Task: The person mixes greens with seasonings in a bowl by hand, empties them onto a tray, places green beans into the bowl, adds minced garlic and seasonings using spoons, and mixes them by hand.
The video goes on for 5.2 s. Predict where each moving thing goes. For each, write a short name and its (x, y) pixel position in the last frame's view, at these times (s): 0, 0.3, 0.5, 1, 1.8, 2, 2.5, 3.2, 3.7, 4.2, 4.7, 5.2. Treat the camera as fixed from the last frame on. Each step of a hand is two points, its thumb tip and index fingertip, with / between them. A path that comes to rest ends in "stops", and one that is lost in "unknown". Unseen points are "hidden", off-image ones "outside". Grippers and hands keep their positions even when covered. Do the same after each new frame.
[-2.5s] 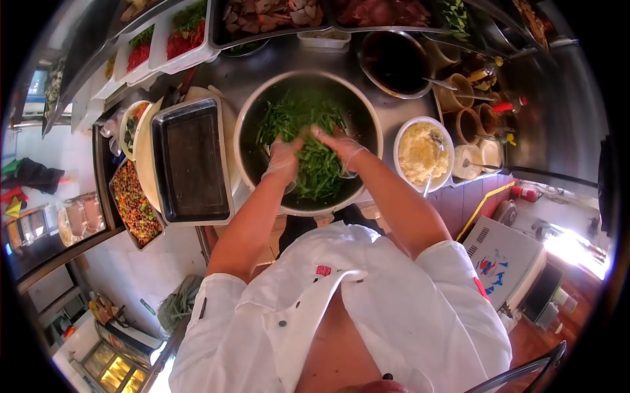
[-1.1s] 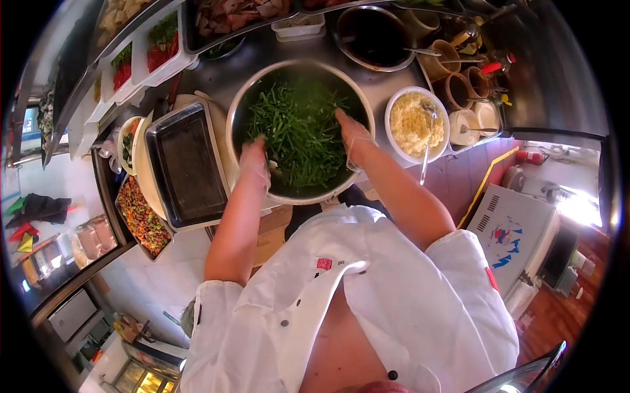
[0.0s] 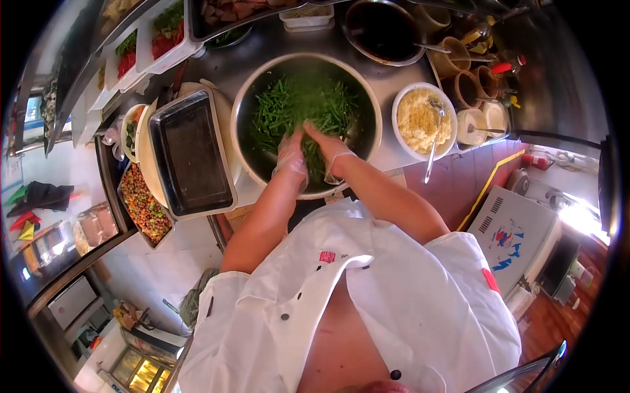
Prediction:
pile of cut green beans: (305, 118) (302, 119) (301, 125) (301, 120) (308, 128) (311, 123) (299, 124) (302, 120) (310, 129) (307, 131) (309, 132) (305, 119)
left hand: (297, 125)/(295, 128) (275, 120)/(264, 119) (268, 123)/(262, 132) (264, 101)/(263, 110) (284, 96)/(277, 100) (291, 112)/(273, 123) (267, 134)/(282, 134) (284, 126)/(274, 114) (295, 98)/(286, 101) (301, 90)/(295, 95) (302, 102)/(291, 101) (305, 120)/(306, 124)
right hand: (309, 125)/(312, 136) (302, 143)/(309, 123) (320, 88)/(333, 79) (331, 66)/(341, 72) (335, 85)/(342, 103) (332, 105)/(325, 121) (312, 79)/(322, 73) (308, 129)/(314, 108) (313, 85)/(327, 89) (325, 81)/(341, 95) (310, 130)/(318, 127) (317, 96)/(319, 110)

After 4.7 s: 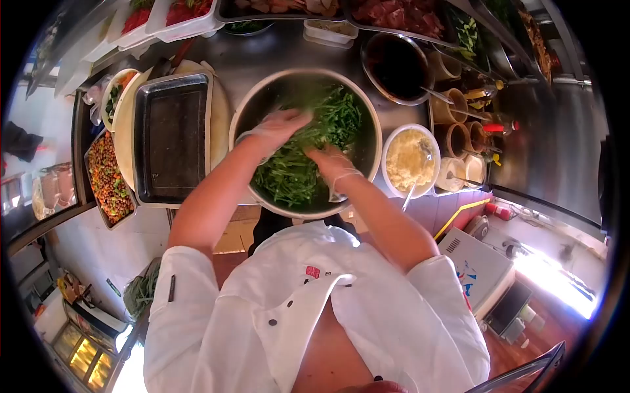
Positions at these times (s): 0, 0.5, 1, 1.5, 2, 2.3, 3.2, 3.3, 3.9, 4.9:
pile of cut green beans: (305, 149) (301, 133) (307, 135) (308, 136) (305, 143) (310, 145) (308, 142) (313, 147) (308, 158) (313, 150)
large steel mixing bowl: (305, 142) (304, 143) (312, 140) (308, 138) (303, 138) (301, 138) (312, 131) (315, 131) hidden (325, 147)
left hand: (310, 118)/(294, 112) (301, 135)/(299, 138) (290, 131)/(278, 114) (314, 111)/(284, 115) (288, 108)/(271, 103) (315, 98)/(295, 108) (303, 98)/(291, 97) (314, 92)/(301, 85) (315, 96)/(305, 91) (313, 112)/(291, 102)
right hand: (308, 148)/(314, 145) (322, 115)/(315, 127) (315, 139)/(327, 130) (311, 115)/(322, 125) (330, 107)/(346, 103) (314, 106)/(336, 115) (327, 107)/(344, 101) (323, 92)/(335, 93) (337, 86)/(336, 92) (325, 123)/(337, 123)

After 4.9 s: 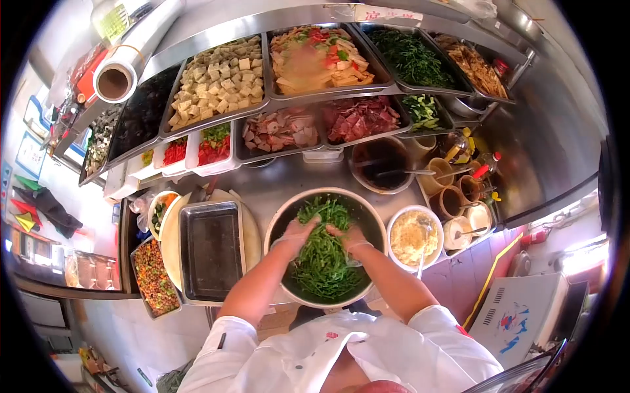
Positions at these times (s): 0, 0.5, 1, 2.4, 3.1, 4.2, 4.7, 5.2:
pile of cut green beans: (325, 251) (326, 238) (327, 239) (330, 231) (327, 241) (332, 254) (334, 250) (323, 243)
left hand: (318, 221)/(302, 217) (330, 239)/(328, 241) (306, 242)/(308, 250) (322, 243)/(315, 236) (311, 236)/(309, 234) (341, 206)/(323, 207) (330, 235)/(310, 239) (303, 250)/(305, 253)
right hand: (328, 227)/(341, 226) (330, 234)/(340, 242) (351, 234)/(338, 242) (332, 251)/(346, 240) (343, 237)/(346, 233) (343, 202)/(348, 214) (353, 242)/(347, 250) (343, 202)/(343, 201)

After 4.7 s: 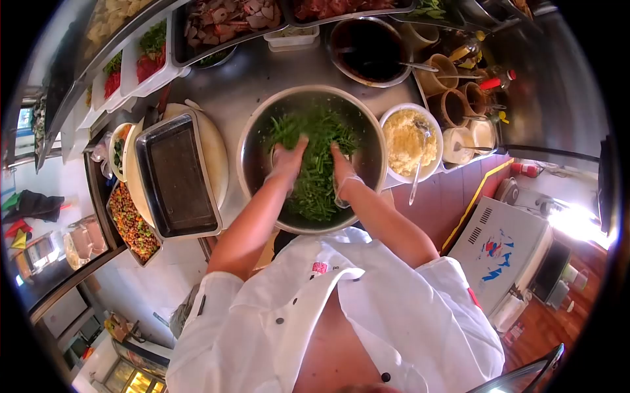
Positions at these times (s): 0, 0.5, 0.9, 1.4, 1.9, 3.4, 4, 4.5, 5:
pile of cut green beans: (313, 155) (298, 148) (297, 144) (302, 145) (305, 139) (302, 147) (304, 145) (308, 150) (308, 149)
large steel mixing bowl: (312, 159) (305, 147) (305, 145) (306, 142) (306, 142) (305, 140) (308, 138) (310, 140) (311, 142)
left hand: (306, 139)/(283, 143) (272, 161)/(277, 162) (291, 144)/(273, 141) (297, 114)/(287, 114) (291, 148)/(298, 151) (297, 121)/(281, 129) (283, 108)/(273, 111) (296, 101)/(289, 97) (292, 108)/(282, 99)
right hand: (335, 145)/(329, 153) (321, 96)/(321, 95) (319, 130)/(307, 142) (316, 156)/(316, 151) (307, 139)/(294, 154) (309, 105)/(315, 121) (321, 100)/(333, 108) (328, 89)/(336, 105) (338, 91)/(342, 107)

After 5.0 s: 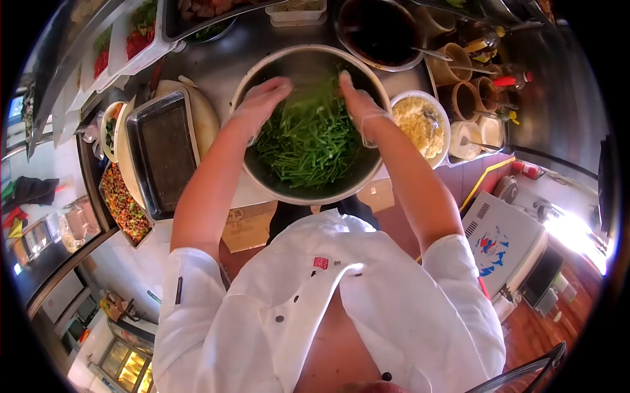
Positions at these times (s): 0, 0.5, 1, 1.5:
left hand: (292, 88)/(281, 76) (293, 87)/(276, 86) (309, 117)/(293, 102) (277, 99)/(286, 102)
right hand: (344, 72)/(346, 89) (326, 94)/(331, 92) (316, 117)/(314, 126) (344, 149)/(335, 117)

